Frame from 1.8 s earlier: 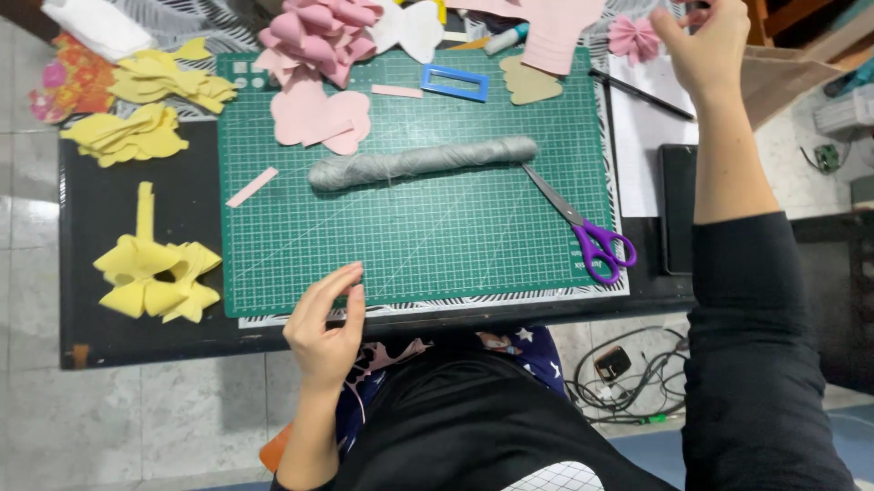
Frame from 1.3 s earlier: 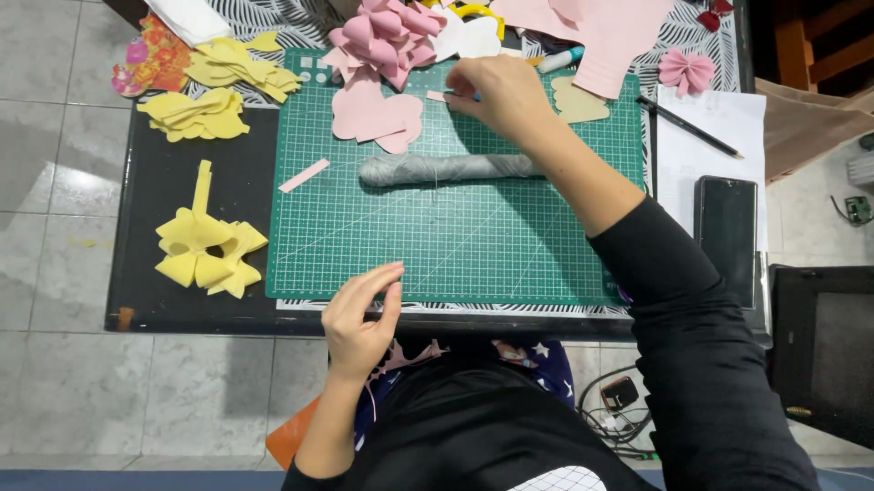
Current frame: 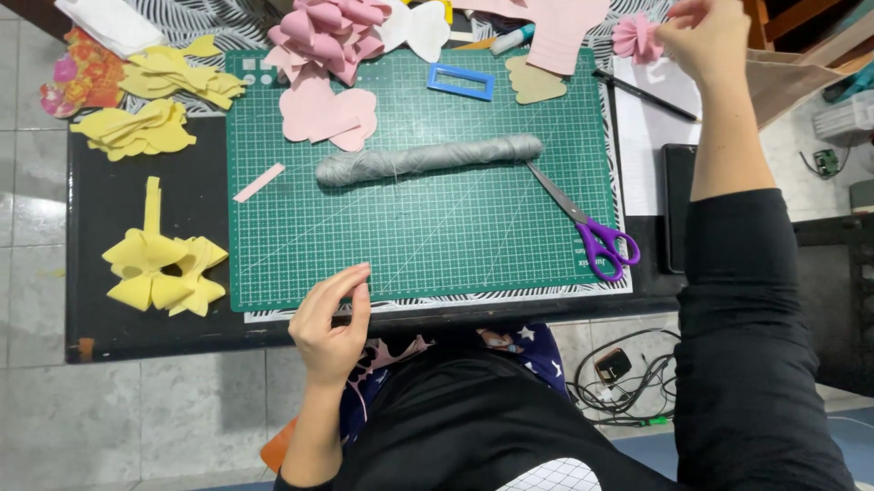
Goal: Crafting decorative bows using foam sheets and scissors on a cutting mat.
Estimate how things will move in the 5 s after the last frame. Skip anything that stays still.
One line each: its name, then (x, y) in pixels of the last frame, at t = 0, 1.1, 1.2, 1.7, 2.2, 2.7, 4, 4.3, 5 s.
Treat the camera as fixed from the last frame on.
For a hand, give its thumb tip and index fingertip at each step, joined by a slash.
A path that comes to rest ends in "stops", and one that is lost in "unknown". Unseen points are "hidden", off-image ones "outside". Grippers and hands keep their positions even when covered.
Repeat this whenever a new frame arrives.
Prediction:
gray thread skein: (430, 158) (430, 158) (430, 158) (430, 158) (422, 151) (445, 148) (444, 205) (444, 205) (447, 177)
left hand: (363, 285)/(364, 273) (368, 203)/(362, 192) (376, 229)/(374, 200) (381, 195)/(408, 206) (315, 134)/(315, 136) (342, 171)/(343, 174) (461, 74)/(452, 83) (433, 14)/(399, 26) (508, 170)/(504, 158)
right hand: (669, 31)/(673, 14) (437, 195)/(447, 189) (439, 212)/(447, 207) (431, 298)/(431, 282) (433, 160)/(433, 133) (475, 149)/(467, 121) (441, 235)/(411, 130) (603, 29)/(571, 44) (674, 223)/(660, 248)

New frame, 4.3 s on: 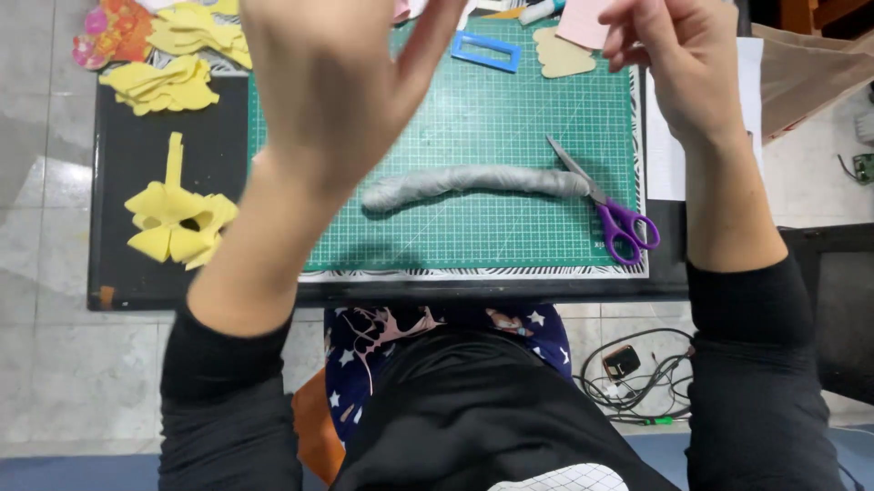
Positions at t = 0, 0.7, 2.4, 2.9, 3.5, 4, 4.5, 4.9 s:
gray thread skein: (475, 177) (467, 157) (441, 168) (454, 123) (453, 105) stops
left hand: outside (530, 153)/(527, 140) (507, 164)/(504, 148) (514, 110)/(510, 96) (529, 256)/(543, 265) (342, 195)/(337, 195) (225, 177)/(236, 161) (320, 110)/(320, 100)
right hand: (644, 2)/(608, 18) (703, 218)/(685, 243) unknown

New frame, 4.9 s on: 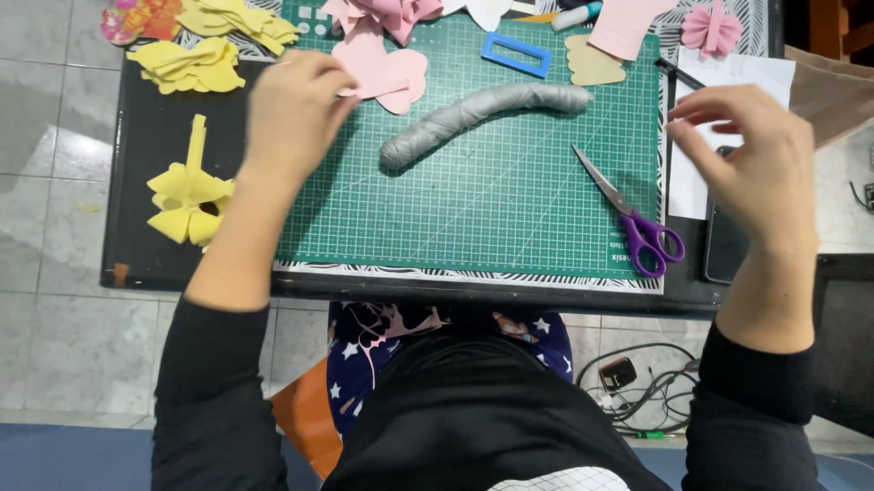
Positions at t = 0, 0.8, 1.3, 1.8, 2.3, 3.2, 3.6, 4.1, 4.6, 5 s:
pink butterfly-shaped foam cutout: (382, 74) (382, 74) (379, 65) (375, 66) (378, 67) (516, 207) (500, 229) (506, 222) stops
pale pink foam strip: (376, 90) (304, 123) hidden hidden hidden (307, 123) stops
left hand: (348, 98)/(348, 87) (301, 126)/(283, 119) (349, 81)/(349, 80) (340, 76)/(334, 84) (355, 73)/(339, 77) (485, 218)/(469, 244) (469, 232)/(454, 215) (498, 246)/(491, 236) (498, 240)/(492, 238) (493, 242)/(486, 240)
right hand: (672, 123)/(681, 111) (398, 104)/(405, 80) (401, 98)/(414, 87) (402, 91)/(407, 87) (400, 75)/(410, 77) (556, 198)/(561, 169) (529, 227)/(545, 193) (519, 246)/(521, 235) (520, 239)/(522, 236) (521, 235)/(525, 234)

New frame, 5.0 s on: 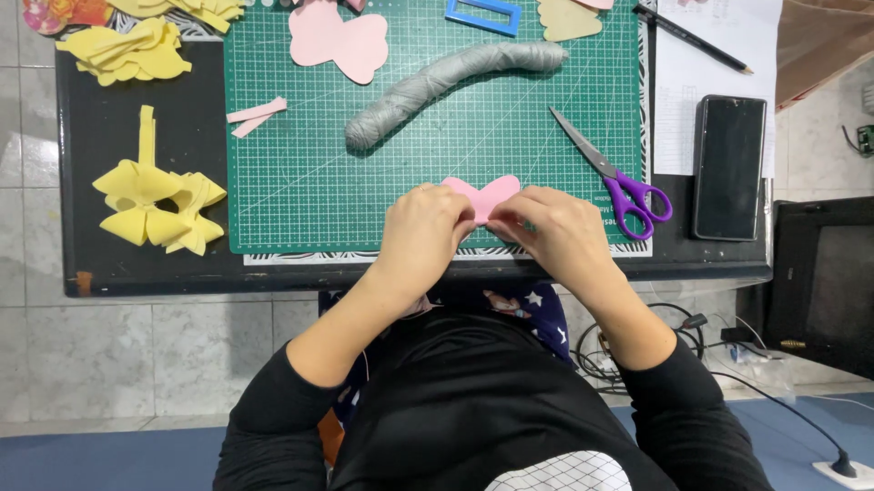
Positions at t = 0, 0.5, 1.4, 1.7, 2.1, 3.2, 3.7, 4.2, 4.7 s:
pink butterfly-shaped foam cutout: (481, 200) (480, 201) (481, 198) (480, 202) (480, 203) (482, 207) (489, 208) (488, 179) (528, 150)
left hand: (471, 225)/(463, 223) (470, 225)/(465, 213) (472, 209)/(462, 206) (475, 210)/(468, 196) (479, 209)/(468, 203) (483, 202)/(472, 207) (483, 204)/(478, 204) (484, 187)/(486, 184) (518, 147)/(527, 154)
right hand: (497, 216)/(501, 215) (495, 222)/(497, 207) (495, 211)/(498, 201) (492, 209)/(494, 191) (496, 210)/(496, 197) (492, 207)/(495, 200) (585, 153)/(593, 138) (543, 149)/(554, 148) (578, 137)/(580, 135)

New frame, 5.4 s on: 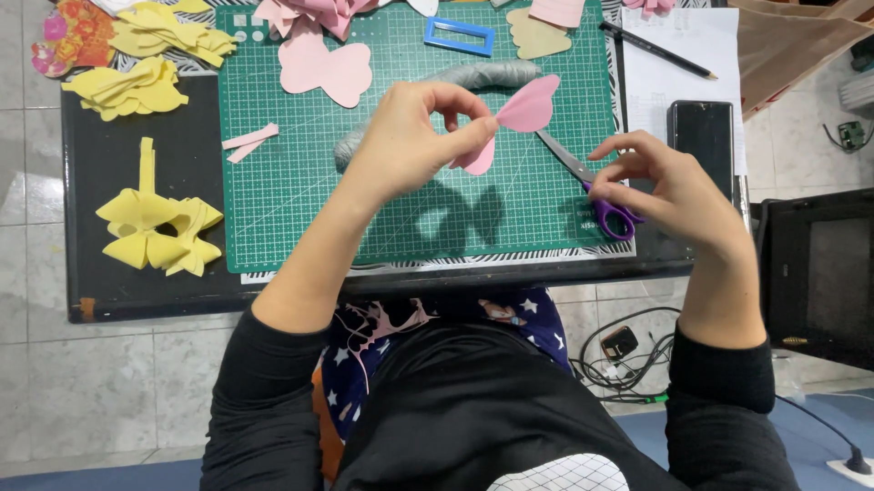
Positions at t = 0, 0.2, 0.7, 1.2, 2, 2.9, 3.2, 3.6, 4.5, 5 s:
pink butterfly-shaped foam cutout: (498, 121) (499, 117) (503, 129) (491, 122) (484, 141) (508, 170) (483, 154) (475, 152) (501, 169) (470, 130)
left hand: (490, 132)/(486, 133) (489, 129)/(485, 130) (492, 137)/(489, 138) (481, 130)/(476, 131) (468, 119)/(473, 125) (496, 166)/(503, 152) (468, 136)/(477, 137) (464, 141)/(462, 137) (490, 152)/(491, 156) (464, 130)/(461, 131)
right hand: (601, 195)/(595, 159) (630, 180)/(631, 153) (496, 147)/(505, 130) (515, 168)/(516, 164) (500, 205)/(496, 206) (518, 92)/(527, 95) (493, 212)/(496, 211) (493, 175)/(504, 184) (507, 96)/(519, 104) (498, 190)/(512, 186)

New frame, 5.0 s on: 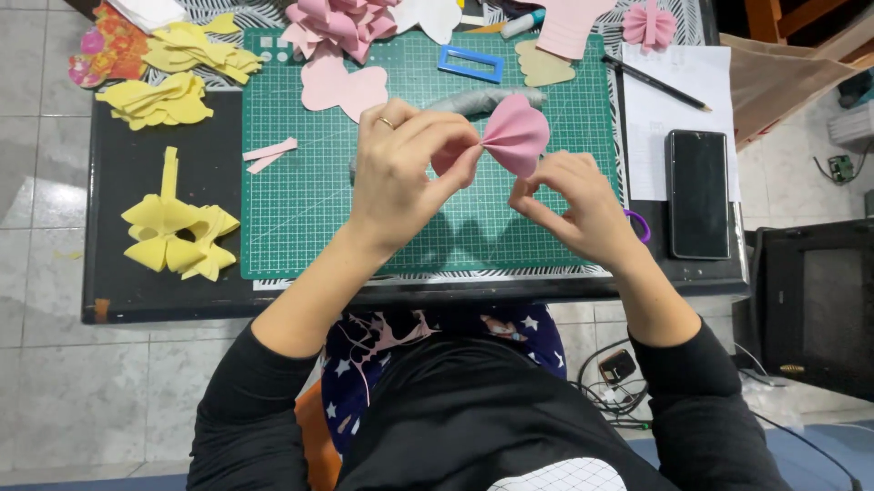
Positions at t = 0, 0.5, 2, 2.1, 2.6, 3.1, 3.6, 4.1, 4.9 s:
pink butterfly-shaped foam cutout: (485, 142) (484, 139) (489, 225) (488, 224) (478, 232) (481, 236) (482, 234) (482, 235) (477, 230)
left hand: (479, 142)/(477, 142) (479, 143)/(474, 140) (476, 229)/(486, 234) (474, 237)/(480, 237) (465, 237)/(475, 234) (477, 215)/(465, 218) (478, 236)/(474, 241) (481, 240)/(479, 238) (475, 236)/(471, 235)
right hand: (507, 201)/(520, 197) (479, 165)/(487, 159) (501, 218)/(497, 221) (499, 219)/(497, 218) (490, 241)/(488, 235) (495, 243)/(492, 243) (501, 235)/(494, 233) (503, 225)/(496, 221) (489, 228)/(484, 227)

